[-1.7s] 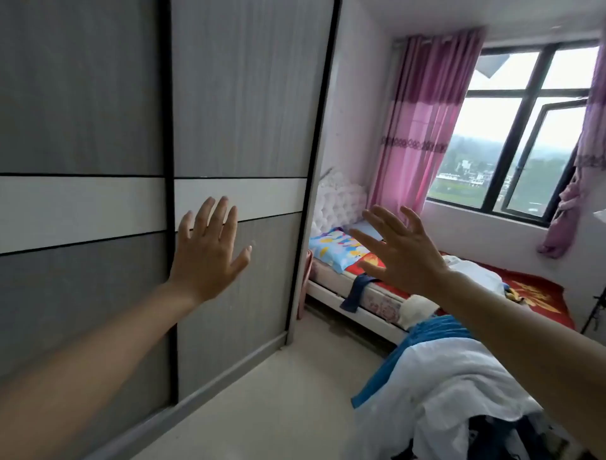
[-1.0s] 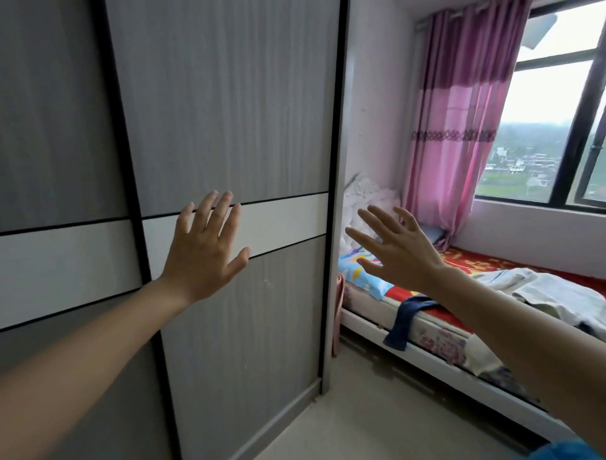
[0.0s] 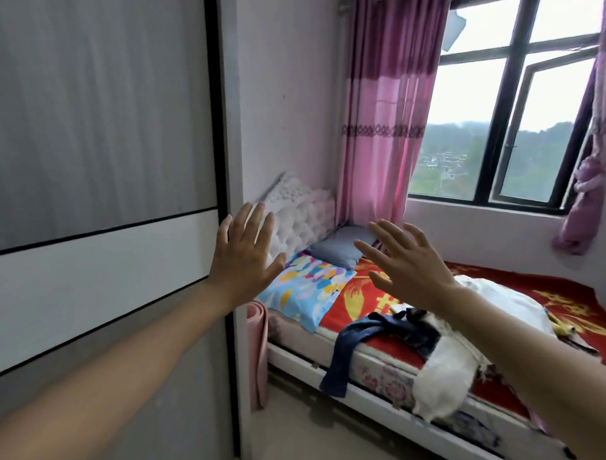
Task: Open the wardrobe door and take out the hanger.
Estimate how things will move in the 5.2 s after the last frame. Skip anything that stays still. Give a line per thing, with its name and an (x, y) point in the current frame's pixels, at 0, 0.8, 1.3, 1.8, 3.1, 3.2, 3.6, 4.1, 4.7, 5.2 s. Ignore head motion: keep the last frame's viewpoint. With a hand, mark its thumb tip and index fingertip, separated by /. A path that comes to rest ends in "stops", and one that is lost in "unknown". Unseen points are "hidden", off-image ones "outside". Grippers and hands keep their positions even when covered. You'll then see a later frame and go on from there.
gray sliding wardrobe door with white stripe: (104, 280) (104, 280) (88, 281) (102, 272) (32, 294) (7, 296) outside outside outside hidden
left hand: (282, 251)/(264, 226) (156, 230)/(135, 217) (135, 239)/(123, 214) (144, 232)/(130, 208) (89, 244)/(69, 216) (70, 249)/(45, 220) outside outside outside outside
right hand: (374, 277)/(365, 242) (263, 255)/(251, 234) (196, 242)/(186, 218) (168, 228)/(167, 206) (153, 238)/(136, 220) (156, 232)/(140, 215) (107, 248)/(91, 229) (27, 265)/(2, 246) outside outside

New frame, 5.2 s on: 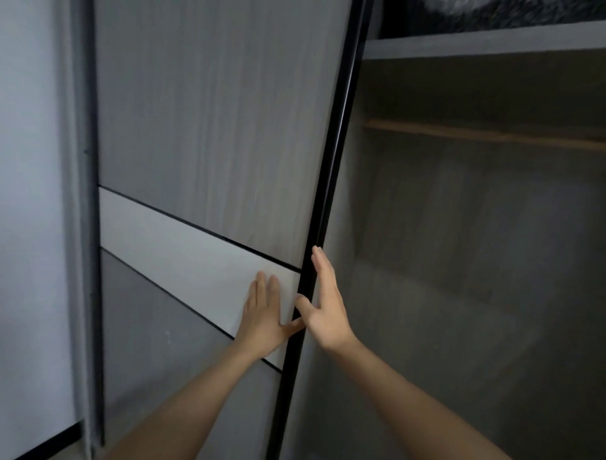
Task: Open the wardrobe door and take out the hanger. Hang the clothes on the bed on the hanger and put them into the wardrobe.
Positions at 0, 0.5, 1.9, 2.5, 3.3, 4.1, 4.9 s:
gray sliding wardrobe door with white stripe: (197, 270) (171, 260) hidden hidden hidden hidden hidden
left hand: (303, 316)/(270, 272) (275, 295)/(246, 262) outside (596, 345)/(584, 310) (598, 340)/(587, 288) unknown
right hand: (299, 296)/(312, 245) (276, 289)/(280, 245) outside outside outside unknown

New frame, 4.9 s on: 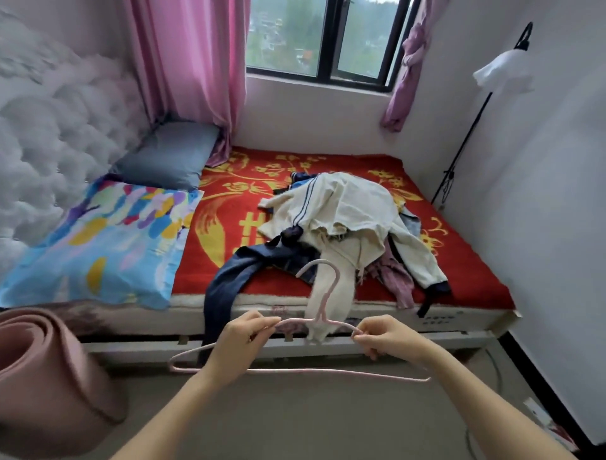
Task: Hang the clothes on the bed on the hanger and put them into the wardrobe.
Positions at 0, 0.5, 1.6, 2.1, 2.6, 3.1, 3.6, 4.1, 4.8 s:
pale pink clothes hanger: (308, 343) (318, 264) (383, 191) (408, 176) (408, 172) (399, 188) (394, 175) (393, 173) (409, 206)
white jacket with navy collar and stripes: (346, 211) (346, 211) (346, 211) (346, 211) (346, 211) (352, 208) (351, 202) (352, 188) (352, 197)
left hand: (272, 329)/(280, 316) (308, 270)/(310, 265) (338, 203)/(339, 200) (345, 182)/(344, 181) (354, 192)/(352, 191) (348, 194)/(345, 190) (339, 195)/(335, 195) (352, 194)/(351, 197) (355, 209)/(355, 211)
right hand: (351, 339)/(353, 345) (332, 264)/(333, 270) (387, 199)/(387, 197) (408, 183)/(403, 184) (410, 184)/(405, 183) (388, 195)/(392, 193) (389, 191)/(390, 189) (386, 197)/(388, 189) (409, 217)/(411, 212)

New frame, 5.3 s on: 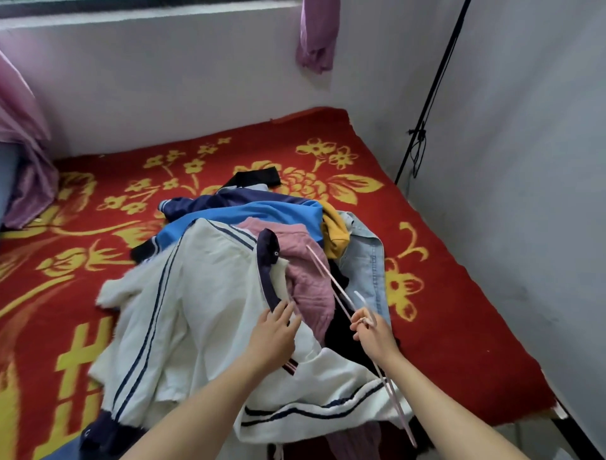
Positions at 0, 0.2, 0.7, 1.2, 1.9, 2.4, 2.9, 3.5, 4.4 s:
pale pink clothes hanger: (360, 322) (350, 307) (328, 263) (269, 259) (181, 214) (196, 92) (276, 287) (279, 382) (277, 362)
white jacket with navy collar and stripes: (232, 327) (238, 328) (244, 345) (213, 382) (129, 412) (77, 344) (158, 418) (149, 456) (171, 442)
left hand: (287, 332)/(298, 305) (276, 358)/(279, 336) (207, 395)/(225, 373) (97, 441)/(125, 441) outside outside (31, 420)/(58, 401) (99, 379)/(97, 363) (164, 349)/(144, 327)
right hand: (363, 326)/(355, 326) (367, 323)/(357, 322) (333, 293)/(320, 295) (239, 314)/(248, 291) (184, 225)/(195, 227) (182, 72)/(173, 57) (245, 276)/(238, 265) (222, 337)/(219, 338) (238, 300)/(232, 316)

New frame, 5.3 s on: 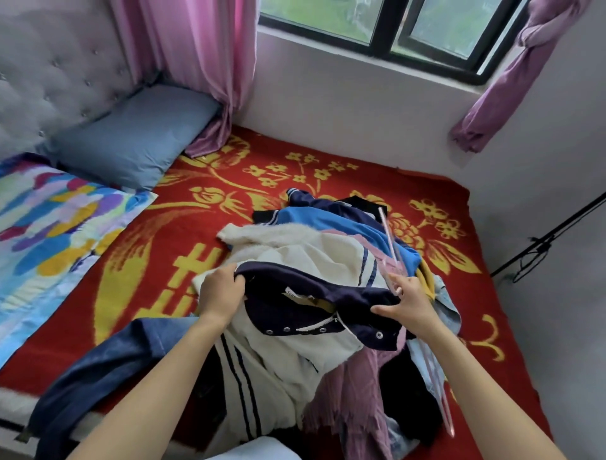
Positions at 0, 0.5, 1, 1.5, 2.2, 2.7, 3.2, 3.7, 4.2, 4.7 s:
pale pink clothes hanger: (407, 294) (500, 201) (502, 226) (441, 241) (428, 270) (390, 278) (384, 275) (353, 233) (332, 241) (315, 208)
white jacket with navy collar and stripes: (289, 346) (312, 299) (319, 285) (307, 326) (305, 319) (302, 331) (301, 333) (305, 318) (309, 325) (304, 309)
left hand: (234, 275)/(241, 277) (263, 154)/(259, 150) (293, 141)/(299, 143) (288, 229)/(291, 229) (303, 224)/(307, 225) (350, 267)/(364, 237) (347, 270)/(350, 254) (321, 219)/(324, 202) (299, 228)/(304, 207) (271, 207)/(277, 191)
right hand: (372, 311)/(383, 276) (487, 199)/(489, 169) (489, 218)/(482, 195) (446, 237)/(437, 229) (416, 269)/(413, 270) (381, 272)/(378, 269) (364, 264)/(358, 268) (427, 297)/(429, 305) (459, 299)/(449, 284) (446, 261)/(439, 247)

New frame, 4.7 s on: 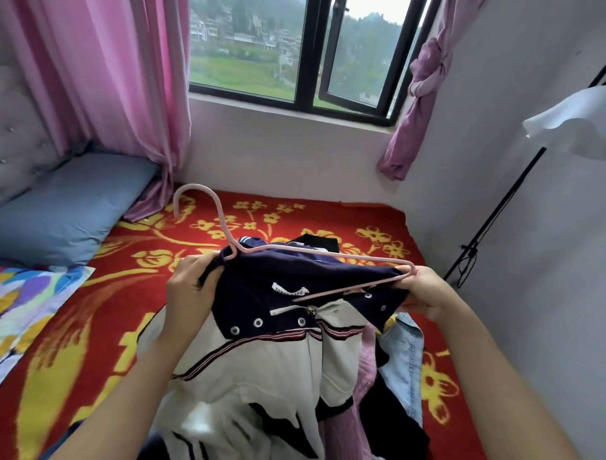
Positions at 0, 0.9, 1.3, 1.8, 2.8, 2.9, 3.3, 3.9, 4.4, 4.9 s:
pale pink clothes hanger: (260, 261) (243, 287) (215, 227) (166, 134) (216, 216) (209, 217) (217, 222) (241, 237) (252, 246) (264, 257)
white jacket with navy collar and stripes: (265, 365) (261, 377) (233, 353) (215, 304) (239, 349) (241, 347) (243, 344) (245, 353) (249, 358) (253, 371)
left hand: (217, 268)/(221, 252) (213, 297)/(221, 279) (186, 236)/(187, 219) (120, 126)/(116, 102) (182, 211)/(185, 196) (176, 217)/(179, 203) (191, 228)/(187, 204) (215, 245)/(214, 222) (178, 259)/(188, 249) (188, 284)/(195, 261)
right hand: (387, 287)/(378, 276) (382, 278)/(383, 281) (324, 295)/(325, 274) (350, 247)/(344, 233) (354, 279)/(353, 274) (353, 271)/(353, 268) (347, 275)/(349, 244) (281, 246)/(285, 240) (299, 252)/(301, 257) (307, 267)/(309, 275)

